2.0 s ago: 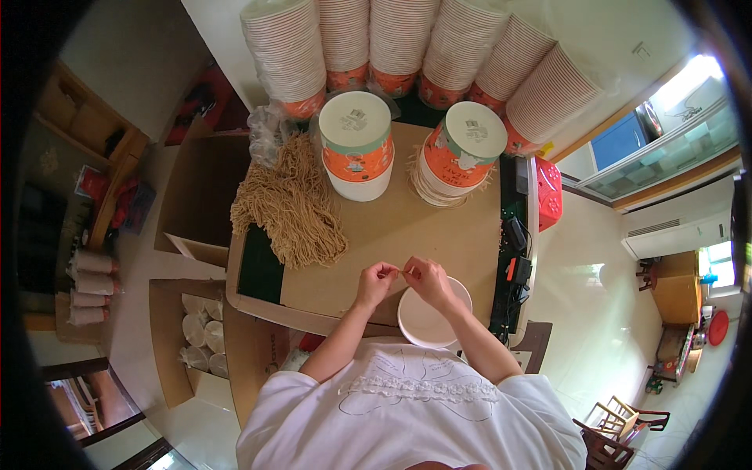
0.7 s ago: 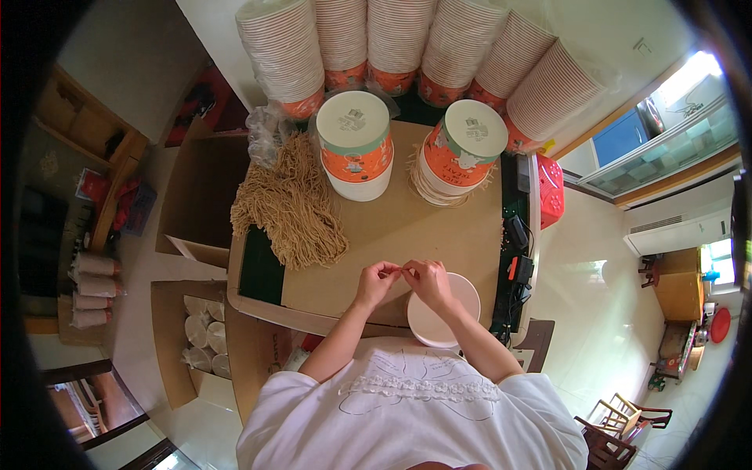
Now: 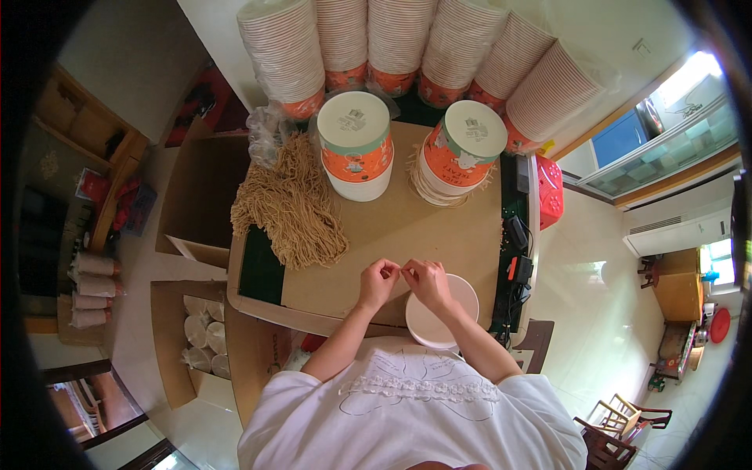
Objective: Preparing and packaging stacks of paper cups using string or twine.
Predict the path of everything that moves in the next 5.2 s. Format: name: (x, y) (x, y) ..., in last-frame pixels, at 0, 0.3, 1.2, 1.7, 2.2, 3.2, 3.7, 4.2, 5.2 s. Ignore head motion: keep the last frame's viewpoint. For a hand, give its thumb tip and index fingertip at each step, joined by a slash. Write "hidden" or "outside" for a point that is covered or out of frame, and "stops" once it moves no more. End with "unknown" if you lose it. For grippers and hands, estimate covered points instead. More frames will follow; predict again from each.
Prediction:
white paper cup: (442, 311) (441, 312) (435, 304) (431, 303) (425, 301) (420, 312) stops
strand of tan twine: (401, 270) (401, 270) (410, 254) (415, 245) (413, 240) (396, 264) (376, 263) (375, 263) (409, 260)
left hand: (397, 269)/(396, 269) (397, 268)/(394, 268) (407, 250)/(405, 249) (411, 238)/(409, 238) (408, 237)/(411, 234) (387, 256)/(387, 255) (409, 267)/(408, 265) (412, 262)/(410, 262) (406, 256)/(405, 258)
right hand: (406, 272)/(408, 270) (406, 272)/(409, 271) (415, 256)/(418, 256) (415, 248)/(416, 252) (419, 239)/(418, 243) (419, 270)/(417, 274) (421, 263)/(418, 272) (418, 266)/(418, 272) (421, 272)/(421, 278)

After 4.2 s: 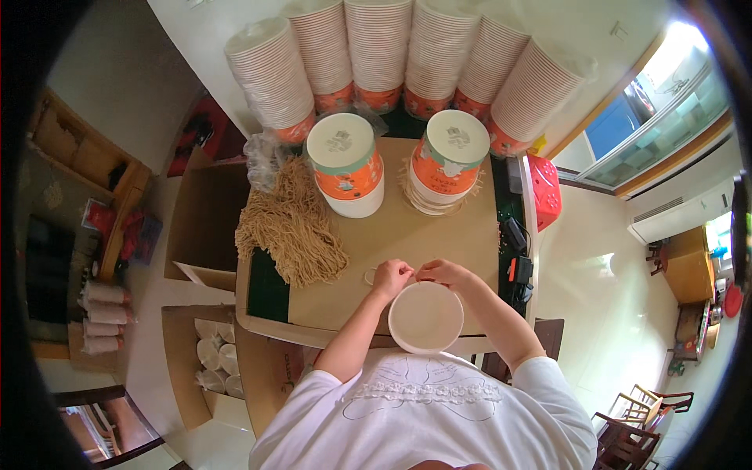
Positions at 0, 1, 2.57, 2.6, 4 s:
white paper cup: (425, 317) (427, 320) (393, 288) (392, 289) (412, 297)
strand of tan twine: (375, 276) (408, 271) (502, 292) (503, 292) (403, 280)
left hand: (411, 273)/(409, 272) (405, 268)/(404, 269) (368, 307)/(356, 283) (369, 308)/(357, 284) (400, 279)/(403, 271)
right hand: (417, 276)/(417, 282) (420, 281)/(420, 287) (563, 267)/(560, 266) (566, 268)/(563, 266) (406, 280)/(403, 286)

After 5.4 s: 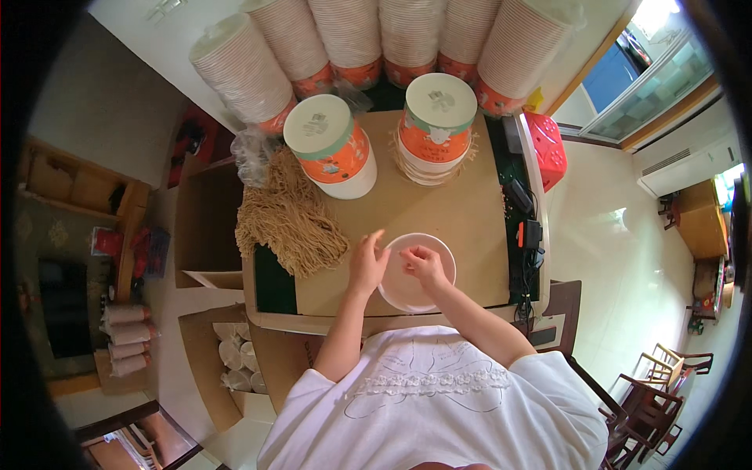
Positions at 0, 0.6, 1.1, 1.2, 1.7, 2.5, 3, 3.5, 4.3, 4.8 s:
white paper cup: (416, 274) (427, 272) (430, 273) (434, 274) (438, 276) (444, 284) (438, 296) stops
strand of tan twine: (398, 253) (396, 256) (396, 259) (398, 260) (404, 260) (407, 255) (409, 257) (419, 268) stops
left hand: (385, 242)/(383, 237) (390, 255)/(392, 248) (389, 261)/(397, 252) (391, 263)/(398, 255) (396, 260)/(397, 261) (399, 248)/(400, 252) (400, 243)/(401, 245) (411, 264)/(411, 264) (409, 251)/(412, 254) (405, 253)/(405, 255)
right hand: (403, 252)/(401, 254) (401, 255)/(399, 256) (401, 260)/(400, 261) (402, 261)/(402, 262) (414, 270)/(416, 264) (412, 248)/(408, 247) (413, 256)/(415, 251) (417, 257)/(420, 254) stops

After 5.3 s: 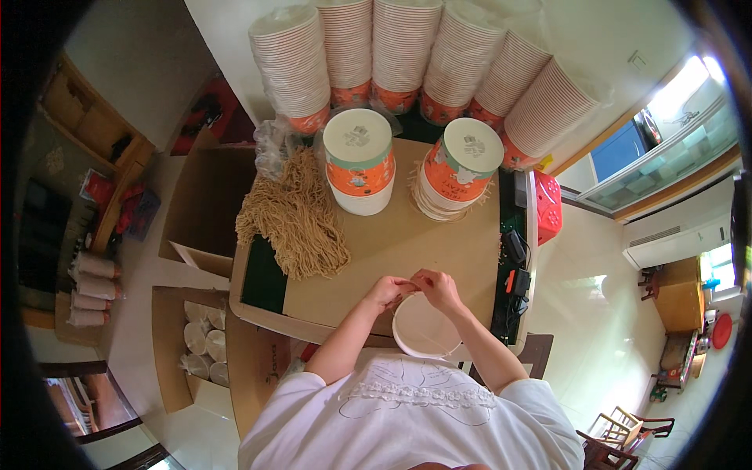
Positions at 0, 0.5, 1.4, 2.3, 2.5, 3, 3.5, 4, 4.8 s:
left hand: (414, 287)/(417, 287) (414, 285)/(413, 284) (407, 281)/(402, 289) (412, 284)/(413, 288) (404, 279)/(408, 284) stops

